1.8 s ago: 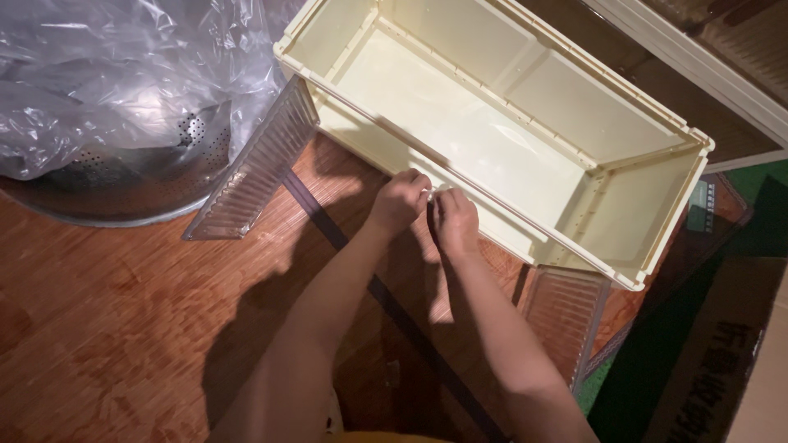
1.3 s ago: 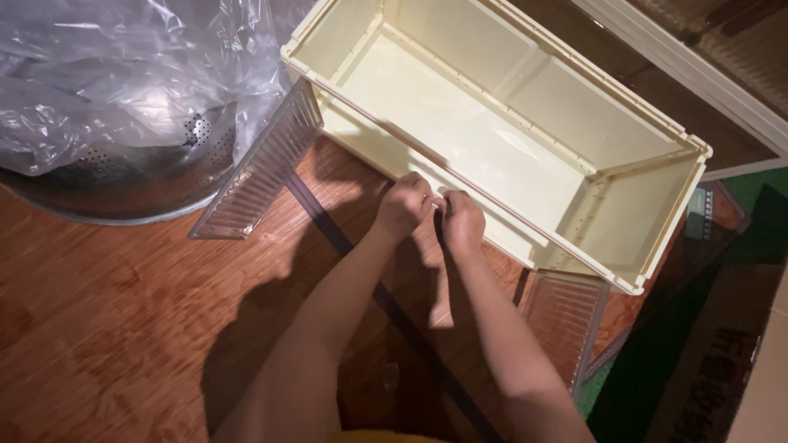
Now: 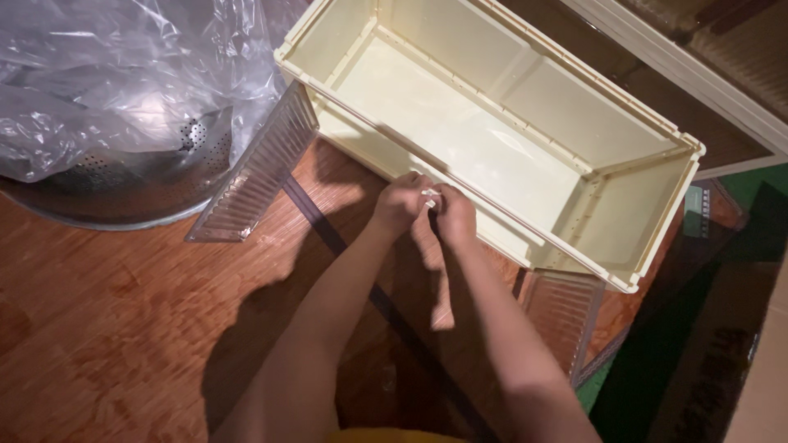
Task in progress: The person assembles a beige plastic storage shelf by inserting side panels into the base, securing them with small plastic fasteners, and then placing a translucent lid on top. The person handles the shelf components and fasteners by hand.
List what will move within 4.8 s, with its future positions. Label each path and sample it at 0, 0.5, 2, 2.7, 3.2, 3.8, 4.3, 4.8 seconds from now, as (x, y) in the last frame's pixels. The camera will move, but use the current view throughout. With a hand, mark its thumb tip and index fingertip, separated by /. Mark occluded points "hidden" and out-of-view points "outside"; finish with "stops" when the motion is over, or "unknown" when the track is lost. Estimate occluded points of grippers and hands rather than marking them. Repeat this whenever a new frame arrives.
beige plastic shelf unit with translucent doors: (478, 143) (478, 143) (478, 143) (478, 143) (478, 143) (478, 143) (478, 143) (471, 125)
left hand: (430, 193)/(429, 190) (428, 194)/(426, 184) (413, 195)/(424, 190) (419, 195)/(421, 188) (412, 195)/(422, 191) (428, 193)/(428, 184) (423, 190)/(430, 184) (406, 216)/(398, 172)
right hand: (433, 196)/(432, 189) (451, 193)/(447, 188) (438, 201)/(438, 198) (436, 201)/(438, 199) (438, 200)/(438, 198) (436, 200)/(438, 198) (435, 205)/(440, 199) (441, 227)/(440, 207)

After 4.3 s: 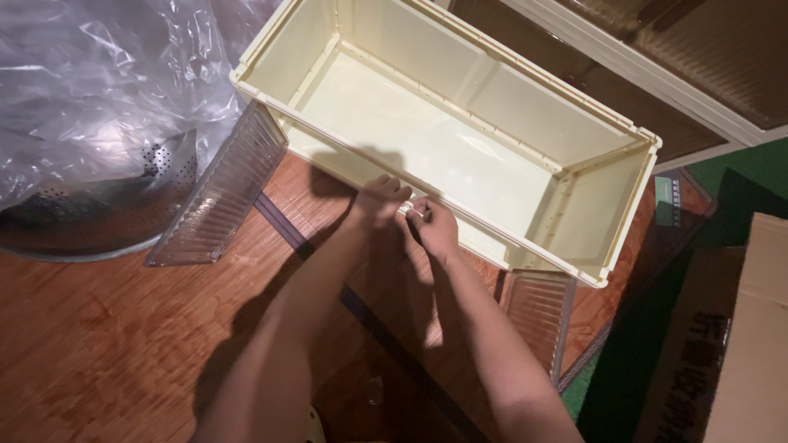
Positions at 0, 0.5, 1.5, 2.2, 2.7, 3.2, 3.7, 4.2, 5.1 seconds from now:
beige plastic shelf unit with translucent doors: (437, 146) (432, 133) (450, 176) (545, 210) stops
brown door handle: hidden hidden hidden hidden outside outside outside outside (613, 245)
brown door handle: hidden hidden hidden hidden outside outside outside outside (617, 256)
left hand: (396, 200)/(402, 194) (380, 227)/(368, 185) (383, 210)/(360, 167) (656, 294)/(690, 272) outside outside outside outside (583, 190)/(580, 176)
right hand: (409, 213)/(413, 207) (413, 235)/(411, 215) (514, 257)/(518, 233) outside outside outside outside outside (593, 250)/(590, 210)

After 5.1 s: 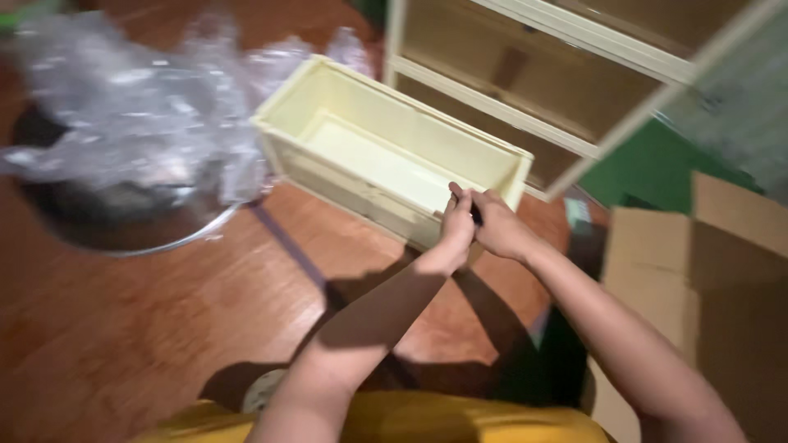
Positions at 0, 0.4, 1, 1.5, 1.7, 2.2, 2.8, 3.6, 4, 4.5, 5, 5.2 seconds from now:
beige plastic shelf unit with translucent doors: (388, 160) (399, 170) (391, 182) (426, 211) (431, 206) (431, 215) (451, 209) stops
brown door handle: (474, 212) (416, 202) (419, 193) hidden hidden hidden hidden hidden hidden hidden (558, 202) (545, 173)
brown door handle: (459, 203) hidden hidden hidden hidden hidden hidden (377, 166) (442, 179) (442, 190) (430, 164) (432, 163)
small clear bag of fasteners: hidden hidden hidden hidden hidden hidden hidden (390, 167) (463, 189) (464, 198) hidden hidden
left hand: (465, 189)/(470, 185) (311, 228)/(323, 218) (285, 213)/(286, 212) (258, 169)/(272, 165) (287, 165)/(299, 164) (316, 171)/(319, 168) (316, 181)/(322, 176) (388, 169)/(392, 165) (453, 186)/(460, 187) (450, 196)/(462, 196) (439, 172)/(431, 159) (438, 173)/(432, 161)
right hand: (467, 220)/(463, 195) (404, 210)/(412, 192) (413, 203)/(421, 199) (481, 203)/(483, 208) (486, 201)/(486, 201) (476, 190)/(481, 194) (485, 174)/(507, 163) (480, 149)/(491, 139) (469, 180)/(466, 184) (506, 186)/(508, 191) (540, 171)/(542, 165) (525, 175)/(537, 171)

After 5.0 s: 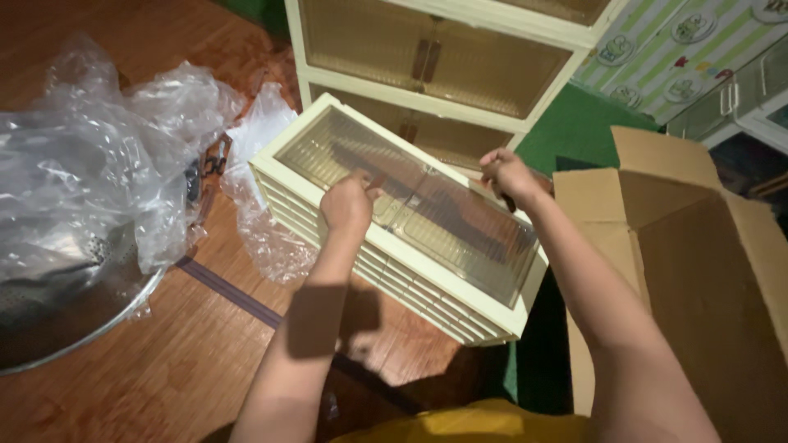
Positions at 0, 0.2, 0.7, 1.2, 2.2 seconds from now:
brown door handle: (506, 198) (488, 168) hidden hidden (491, 140)
left hand: (380, 190)/(367, 177) (378, 190)/(369, 178) (379, 193)/(367, 171) (441, 219)/(416, 182) (431, 182)/(439, 167)
right hand: (482, 166)/(482, 159) (467, 172)/(477, 163) (459, 184)/(456, 184) (460, 181)/(450, 175) (485, 135)/(478, 129)

